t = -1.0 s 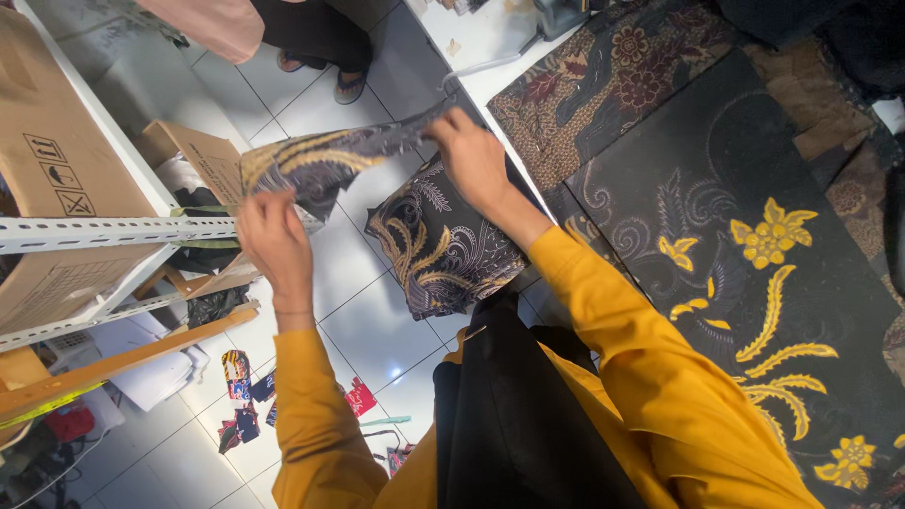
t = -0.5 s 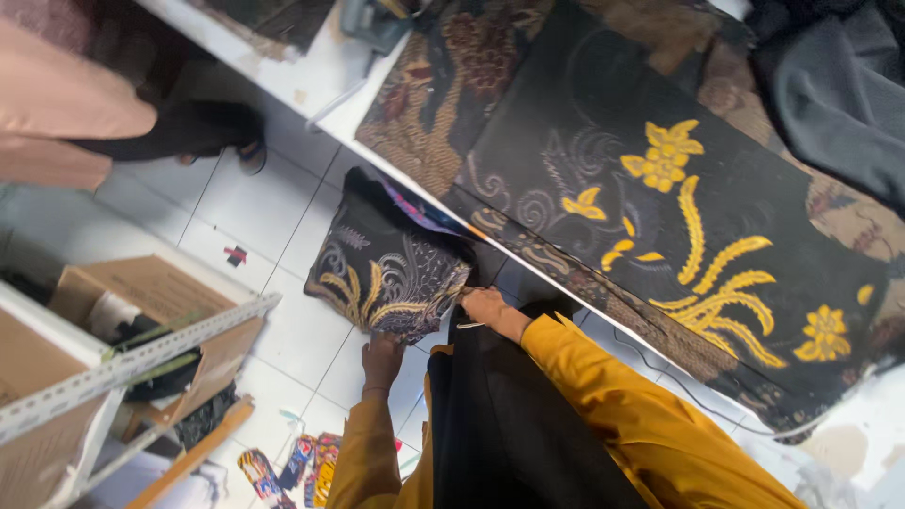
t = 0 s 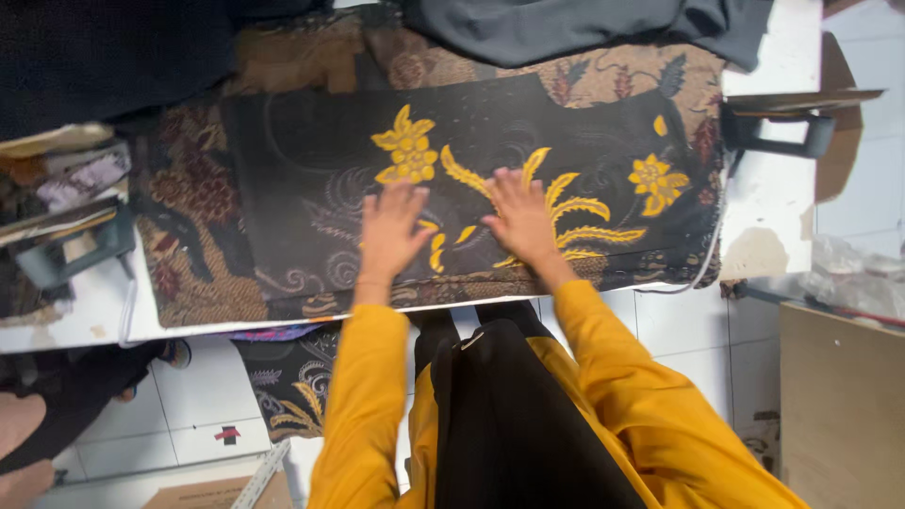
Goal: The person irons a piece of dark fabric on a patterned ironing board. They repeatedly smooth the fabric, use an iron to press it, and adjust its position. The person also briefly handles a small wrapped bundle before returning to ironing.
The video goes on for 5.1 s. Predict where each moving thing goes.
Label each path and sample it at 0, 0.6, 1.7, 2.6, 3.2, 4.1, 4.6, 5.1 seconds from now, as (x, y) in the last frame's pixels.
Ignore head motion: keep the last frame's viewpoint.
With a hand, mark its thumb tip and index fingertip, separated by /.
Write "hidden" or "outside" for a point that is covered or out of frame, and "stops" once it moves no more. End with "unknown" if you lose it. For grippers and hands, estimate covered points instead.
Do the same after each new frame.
black fabric panel with yellow flowers: (452, 187) (452, 187) (452, 187) (466, 174) (429, 188) (485, 175) stops
clothes iron with dark gray handle: (778, 124) (757, 86) (636, 153) (751, 135) stops
plain dark gray fabric piece: (580, 25) (580, 25) (580, 25) (580, 25) (580, 25) outside outside outside
left hand: (415, 230)/(401, 191) (457, 210)/(446, 181) (293, 171)/(240, 147) (559, 168)/(565, 118) (316, 228)/(284, 195) outside outside outside
right hand: (494, 221)/(500, 186) (727, 127)/(744, 122) (632, 145)/(656, 149) (602, 162)/(630, 137) (481, 104)/(485, 83) outside unknown

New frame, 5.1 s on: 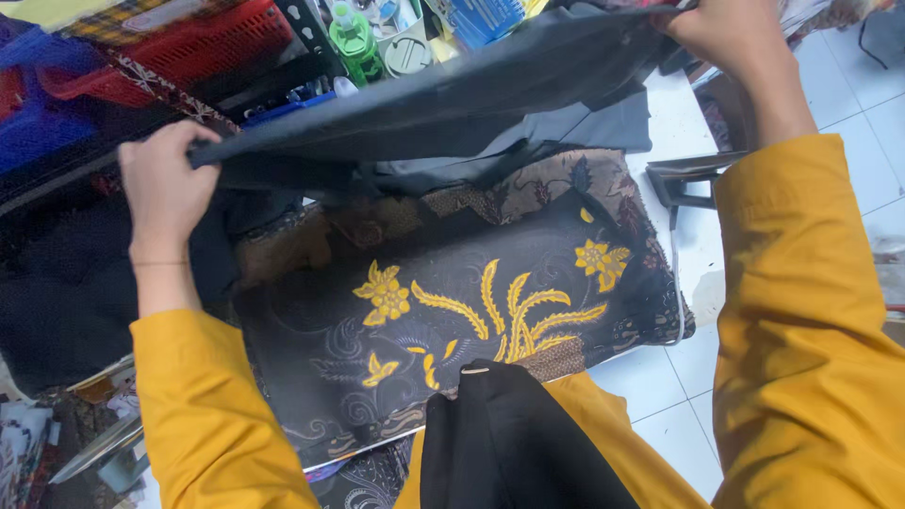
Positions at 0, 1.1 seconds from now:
plain dark gray fabric piece: (438, 106) (409, 320)
left hand: (212, 165)/(214, 154) (302, 439)/(300, 429)

